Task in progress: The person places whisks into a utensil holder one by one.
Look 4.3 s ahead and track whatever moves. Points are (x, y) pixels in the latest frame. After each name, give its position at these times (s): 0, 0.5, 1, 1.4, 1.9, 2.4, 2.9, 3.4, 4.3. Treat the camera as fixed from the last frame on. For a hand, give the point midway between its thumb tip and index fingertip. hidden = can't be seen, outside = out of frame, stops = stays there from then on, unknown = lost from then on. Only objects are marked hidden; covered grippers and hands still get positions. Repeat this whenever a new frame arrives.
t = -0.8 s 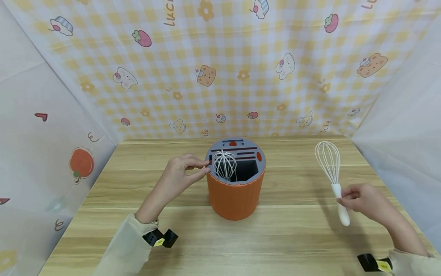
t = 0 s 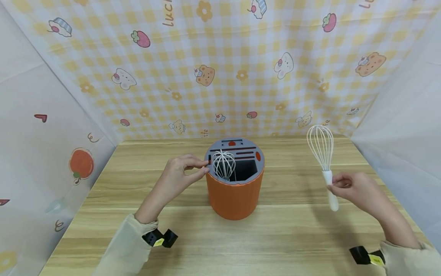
white whisk: (327, 169) (317, 161) (305, 154) (297, 149) (291, 141) (282, 131) (273, 122) (262, 119) (254, 125)
right hand: (327, 188) (319, 181) (306, 175) (298, 170) (290, 164) (281, 155) (272, 148) (261, 147) (250, 150)

